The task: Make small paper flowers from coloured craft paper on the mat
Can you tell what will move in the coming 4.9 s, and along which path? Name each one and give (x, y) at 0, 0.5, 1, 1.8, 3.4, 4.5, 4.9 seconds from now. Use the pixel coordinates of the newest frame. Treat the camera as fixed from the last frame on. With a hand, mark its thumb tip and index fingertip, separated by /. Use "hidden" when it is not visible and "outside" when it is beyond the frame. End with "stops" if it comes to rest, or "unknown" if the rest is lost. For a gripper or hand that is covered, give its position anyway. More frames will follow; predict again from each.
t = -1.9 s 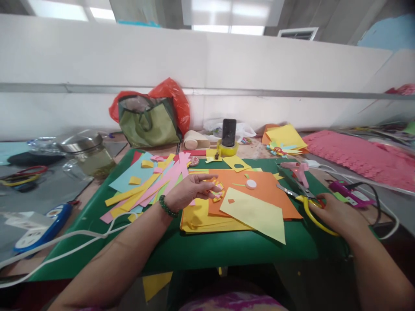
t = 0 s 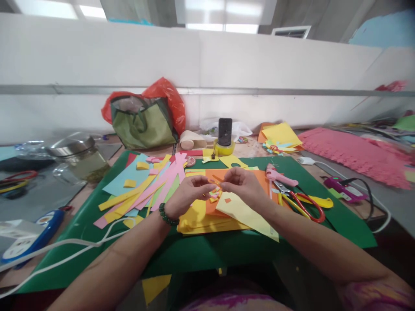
pink hot glue gun: (276, 175) (276, 175) (276, 175) (276, 175) (273, 174) (291, 196) (258, 206)
left hand: (220, 187)/(214, 186) (219, 186)/(210, 191) (220, 189)/(212, 191) (219, 192)/(212, 194) (218, 186)/(210, 193) (216, 182)/(208, 190) (221, 186)/(212, 195)
right hand: (218, 185)/(227, 181) (214, 183)/(217, 190) (214, 189)/(221, 196) (213, 189)/(220, 195) (272, 176)/(274, 182) (275, 202)/(273, 196) (249, 215)/(254, 208)

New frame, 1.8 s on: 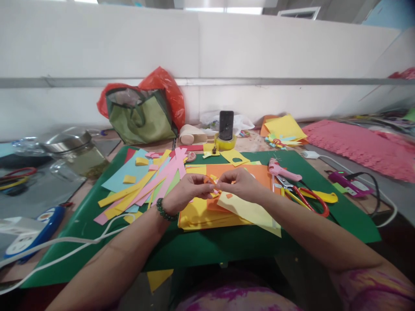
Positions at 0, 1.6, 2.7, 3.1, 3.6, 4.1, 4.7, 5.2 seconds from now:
pink hot glue gun: (278, 170) (276, 168) (296, 192) (261, 202) (260, 201) (266, 200) (263, 201) (262, 202)
left hand: (220, 188)/(213, 190) (219, 182)/(210, 189) (216, 178)/(208, 186) (222, 182)/(213, 191) stops
right hand: (214, 185)/(220, 191) (274, 171)/(277, 177) (278, 198)/(276, 192) (250, 211)/(256, 204) (251, 210)/(256, 205) (255, 207)/(260, 203) (250, 209)/(257, 204) (250, 210)/(258, 205)

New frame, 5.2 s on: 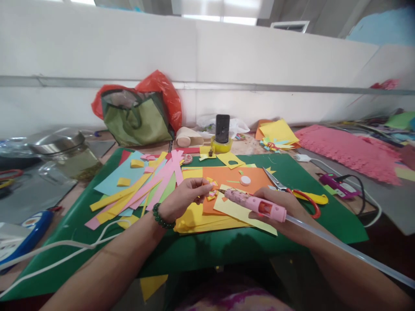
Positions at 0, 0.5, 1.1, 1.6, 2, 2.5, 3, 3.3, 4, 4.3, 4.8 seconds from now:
pink hot glue gun: (257, 204) (252, 203) (265, 195) (284, 154) (261, 163) (223, 176) (212, 181) (210, 180) (207, 181) stops
small orange paper strip: (212, 184) (212, 184) (211, 184) (211, 182) (198, 177) (199, 192) (197, 192) (194, 196) stops
left hand: (218, 186)/(209, 194) (218, 186)/(210, 194) (218, 185)/(208, 194) (219, 184)/(209, 192) (205, 176)/(197, 183) (199, 207)/(191, 208) (196, 205)/(194, 208) stops
right hand: (245, 212)/(253, 207) (245, 211)/(252, 207) (254, 201)/(261, 199) (271, 156)/(275, 164) unknown

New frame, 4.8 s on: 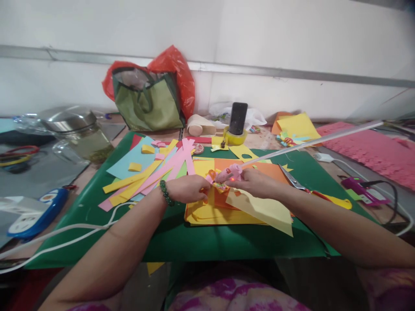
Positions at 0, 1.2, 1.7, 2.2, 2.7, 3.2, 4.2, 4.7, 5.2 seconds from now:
pink hot glue gun: (230, 174) (311, 141) (310, 155) (310, 163) stops
small orange paper strip: (205, 188) (206, 187) (207, 177) (211, 172) (213, 176) (214, 176) (210, 173) stops
left hand: (205, 197)/(203, 200) (205, 196)/(202, 199) (214, 185)/(208, 188) (218, 175)/(208, 180) (216, 185)/(209, 188) (214, 184)/(211, 186) (212, 181)/(216, 155) (212, 180)/(214, 163) (211, 180)/(214, 162)
right hand: (223, 181)/(240, 189) (282, 148)/(281, 157) unknown

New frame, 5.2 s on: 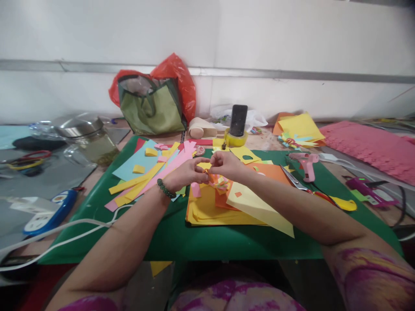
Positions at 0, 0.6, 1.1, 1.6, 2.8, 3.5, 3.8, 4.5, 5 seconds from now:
left hand: (211, 181)/(214, 163) (211, 176)/(210, 157) (210, 177)/(212, 163) (210, 180)/(210, 165) (208, 178)/(212, 164) (202, 176)/(210, 165) (210, 173)/(207, 168) (201, 173)/(209, 172) (202, 177)/(214, 179)
right hand: (210, 172)/(212, 165) (212, 179)/(214, 169) (218, 176)/(218, 172) (224, 177)/(220, 180) (219, 183)/(219, 186) (218, 186)/(214, 185) (218, 186)/(214, 185) (222, 185)/(215, 186) (221, 184)/(214, 185)

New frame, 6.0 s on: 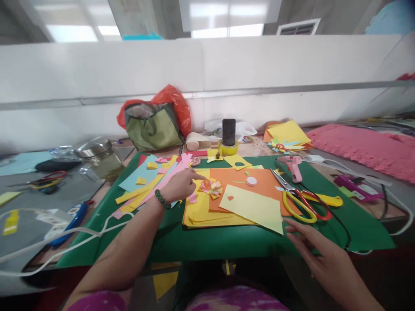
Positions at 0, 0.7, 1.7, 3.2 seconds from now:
left hand: (190, 182)/(204, 178) (205, 218)/(207, 216) (193, 181)/(195, 175) (203, 174)/(203, 172)
right hand: (293, 237)/(283, 224) (255, 229)/(244, 224) (211, 197)/(215, 185) (233, 213)/(230, 202)

